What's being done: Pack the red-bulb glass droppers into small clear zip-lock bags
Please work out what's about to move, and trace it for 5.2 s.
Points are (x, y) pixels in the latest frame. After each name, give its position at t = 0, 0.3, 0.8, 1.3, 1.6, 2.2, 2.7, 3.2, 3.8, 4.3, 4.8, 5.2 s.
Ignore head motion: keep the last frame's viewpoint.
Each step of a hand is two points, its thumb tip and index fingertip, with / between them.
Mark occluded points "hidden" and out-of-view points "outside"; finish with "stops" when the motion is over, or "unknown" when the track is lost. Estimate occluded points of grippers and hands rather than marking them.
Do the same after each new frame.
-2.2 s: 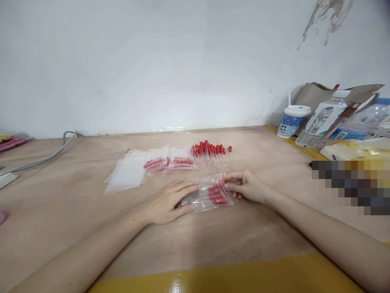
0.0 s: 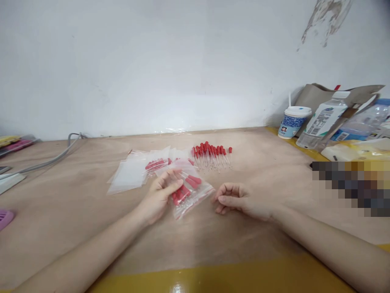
clear zip-lock bag: (186, 189) (147, 160) (145, 163) stops
clear zip-lock bag: hidden hidden (119, 178) (112, 179) (120, 166) (192, 206) (208, 207) (212, 204) (212, 202) stops
red-bulb glass dropper: (230, 156) (230, 156) (230, 156) (230, 156) (230, 156) (230, 156) (237, 153) (240, 173) (225, 188) (228, 198) (217, 199) (213, 202)
left hand: (185, 180)/(182, 169) (148, 158)/(137, 140) (137, 158)/(130, 156) (126, 167)/(117, 167) (116, 158)/(113, 158) (187, 187)/(188, 182) (198, 223)/(209, 205) (204, 219)/(214, 201) (204, 217)/(212, 191) (204, 216)/(214, 192) (203, 215)/(210, 197) (202, 215)/(209, 200)
right hand: (220, 200)/(219, 201) (228, 187)/(231, 190) (229, 189)/(231, 192) (229, 191)/(230, 193) (229, 190)/(230, 193) (235, 156)/(238, 152) (234, 153)/(234, 149) (239, 170)/(244, 158) (236, 185)/(237, 182) (237, 203)/(240, 194) (232, 201)/(231, 199) (229, 205)/(232, 206)

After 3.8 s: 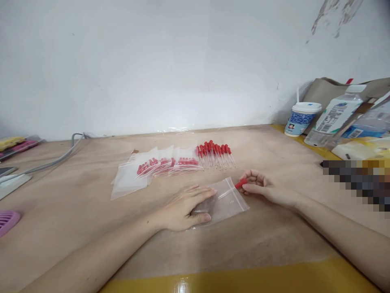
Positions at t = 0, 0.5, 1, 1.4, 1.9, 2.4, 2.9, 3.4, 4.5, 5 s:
red-bulb glass dropper: (233, 189) (238, 200) (226, 201) (222, 205) stops
red-bulb glass dropper: hidden hidden hidden hidden hidden (231, 156) (230, 155) (241, 149) (241, 186) (238, 194)
left hand: (211, 219)/(219, 192) (211, 218)/(220, 192) (209, 217)/(217, 198) (209, 217)/(215, 201) (209, 215)/(210, 202) (204, 207)/(205, 209) (205, 210)/(209, 206) (205, 212)/(213, 204) (208, 213)/(215, 193) (209, 214)/(217, 194)
right hand: (244, 186)/(243, 182) (245, 205)/(248, 195) (239, 202)/(238, 200) (237, 207)/(239, 207) (241, 182)/(230, 190) (236, 161)/(238, 160) (226, 154)/(230, 157) (236, 147)/(240, 152) (246, 178)/(242, 179) (247, 193)/(247, 193)

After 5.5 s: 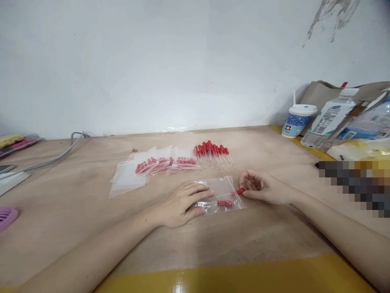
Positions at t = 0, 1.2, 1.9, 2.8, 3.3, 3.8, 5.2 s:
red-bulb glass dropper: (233, 194) (216, 196) stops
red-bulb glass dropper: hidden (229, 157) (238, 152) (243, 174) (232, 188) (219, 191) (215, 193)
left hand: (205, 211)/(215, 194) (203, 205)/(207, 194) (202, 204)/(198, 203) (202, 205)/(207, 191) stops
right hand: (242, 194)/(243, 187) (235, 174)/(238, 168) (233, 152)/(235, 143) (245, 168)/(250, 164) (241, 191)/(238, 187) (230, 189)/(232, 190) (231, 151)/(231, 146)

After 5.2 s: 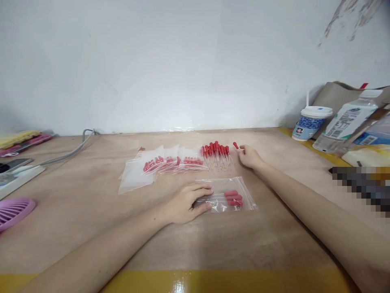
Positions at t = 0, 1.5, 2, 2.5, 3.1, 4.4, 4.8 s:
red-bulb glass dropper: (239, 151) (227, 190) stops
red-bulb glass dropper: hidden (260, 164) (271, 174) (284, 180) (264, 200) (239, 180) (235, 185)
right hand: (239, 152)/(239, 148) (239, 186)/(238, 188) (267, 165)/(272, 164) (277, 171)/(277, 160) (261, 200)/(243, 189) (248, 177)/(250, 174) (245, 188)/(241, 182)

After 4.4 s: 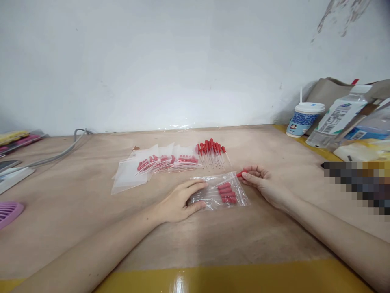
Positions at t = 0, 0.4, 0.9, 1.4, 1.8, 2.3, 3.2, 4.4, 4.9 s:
clear zip-lock bag: (219, 191) (218, 191) (218, 190) (217, 190) (218, 191) (218, 191) (220, 188) (160, 156) (162, 157)
red-bulb glass dropper: (233, 177) (229, 182) (220, 180) (215, 180) (216, 182) (215, 184) (215, 181) hidden hidden
left hand: (205, 204)/(211, 185) (206, 204)/(212, 186) (206, 204)/(212, 185) (206, 203)/(211, 185) (205, 204)/(211, 187) (205, 204)/(211, 187) (205, 204)/(213, 185) (163, 151)/(159, 141) (137, 167)/(133, 167)
right hand: (242, 174)/(244, 171) (239, 185)/(236, 179) (230, 176)/(235, 178) (229, 179)/(224, 179) (229, 184)/(228, 185) (229, 183)/(226, 184) (229, 183)/(227, 187) (236, 180)/(234, 186) (236, 177)/(234, 185)

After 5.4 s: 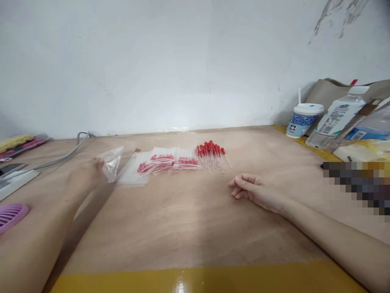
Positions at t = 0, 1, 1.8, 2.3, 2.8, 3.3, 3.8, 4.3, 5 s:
clear zip-lock bag: (147, 186) (207, 209) (210, 200) stops
red-bulb glass dropper: (225, 157) (237, 160) (239, 172) (241, 172) (238, 170) (244, 168) (244, 169) (240, 171) (225, 190)
right hand: (235, 179)/(235, 186) (233, 160)/(235, 150) (233, 168)/(245, 158) (236, 165)/(246, 159) (237, 165)/(245, 160) (243, 164)/(252, 159) (243, 164)/(252, 159) (240, 167)/(248, 161) (235, 193)/(236, 189)

